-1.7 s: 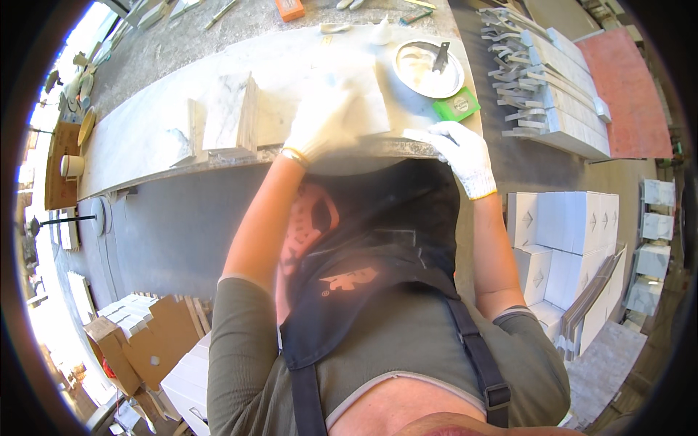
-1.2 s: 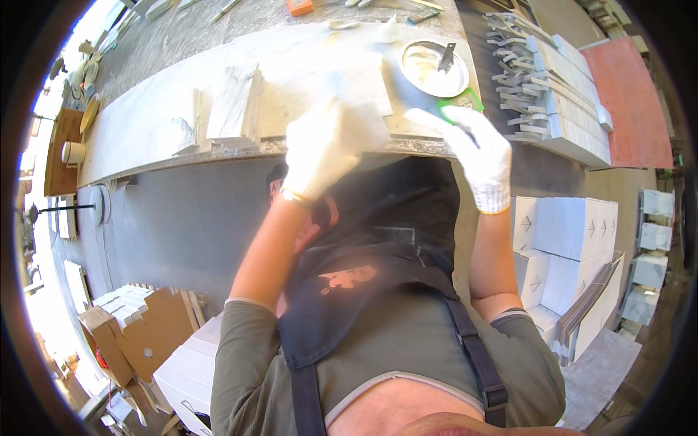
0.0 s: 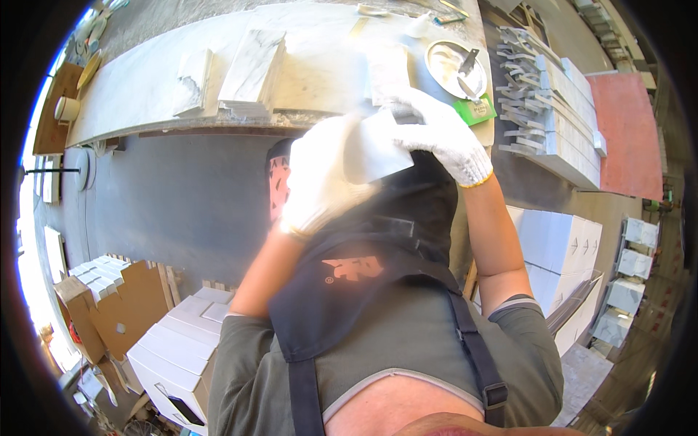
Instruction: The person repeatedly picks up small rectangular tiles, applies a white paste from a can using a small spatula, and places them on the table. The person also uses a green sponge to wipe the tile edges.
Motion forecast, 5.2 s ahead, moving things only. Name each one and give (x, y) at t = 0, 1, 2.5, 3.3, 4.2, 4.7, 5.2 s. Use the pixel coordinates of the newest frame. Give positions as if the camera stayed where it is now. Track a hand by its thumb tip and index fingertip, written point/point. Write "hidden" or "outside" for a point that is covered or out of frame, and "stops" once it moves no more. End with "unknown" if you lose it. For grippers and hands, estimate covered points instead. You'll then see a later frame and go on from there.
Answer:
small rectangular marble tile: (373, 149) (384, 183) (371, 202) (357, 192) (334, 176) (344, 180) (367, 189)
green sponge block: (474, 109) (471, 109) (400, 137) (384, 135) (396, 160) (396, 148) (402, 126)
left hand: (377, 180)/(356, 117) (384, 168)/(382, 168) (374, 177)/(367, 172) (364, 171)/(359, 161) (344, 153)/(339, 150) (353, 157)/(346, 156) (372, 172)/(363, 162)
right hand: (392, 134)/(383, 101) (468, 116)/(496, 101) (401, 164)/(407, 118) (383, 162)/(381, 119) (394, 188)/(395, 144) (394, 175)/(399, 129) (398, 166)/(403, 120)

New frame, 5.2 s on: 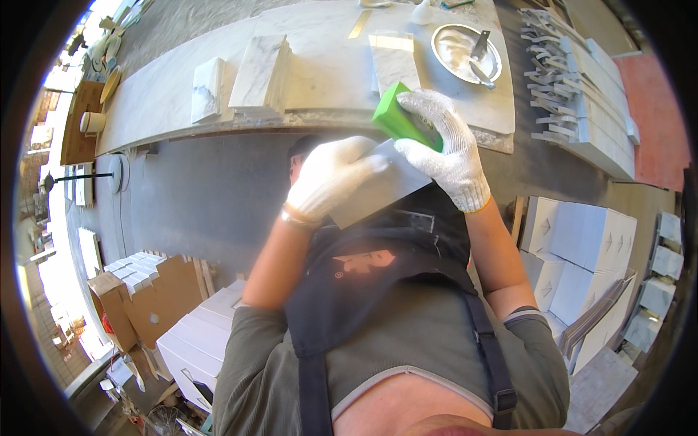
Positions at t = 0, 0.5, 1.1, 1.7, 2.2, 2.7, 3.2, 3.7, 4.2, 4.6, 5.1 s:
small rectangular marble tile: (376, 184) (342, 169) (378, 183) (349, 167) (375, 182) (384, 181) (366, 177) (365, 175) (381, 182) (377, 179) (351, 165)
green sponge block: (405, 118) (406, 153) (412, 120) (413, 147) (411, 123) (414, 101) (421, 146) (413, 130) (415, 112) (413, 114) (412, 140)
left hand: (378, 166)/(373, 157) (348, 146)/(349, 144) (378, 161)/(371, 153) (356, 149)/(354, 147) (378, 159)/(372, 152) (387, 161)/(379, 156) (375, 157)/(369, 154) (368, 152)/(361, 147) (387, 165)/(379, 158) (384, 158)/(372, 156) (357, 145)/(353, 143)
right hand: (403, 160)/(403, 112) (405, 183)/(401, 135) (411, 157)/(413, 111) (408, 176)/(406, 127) (409, 156)/(411, 107) (415, 131)/(420, 83) (419, 178)/(418, 127) (411, 163)/(410, 111) (413, 147)/(416, 95) (412, 149)/(415, 98) (412, 176)/(408, 121)

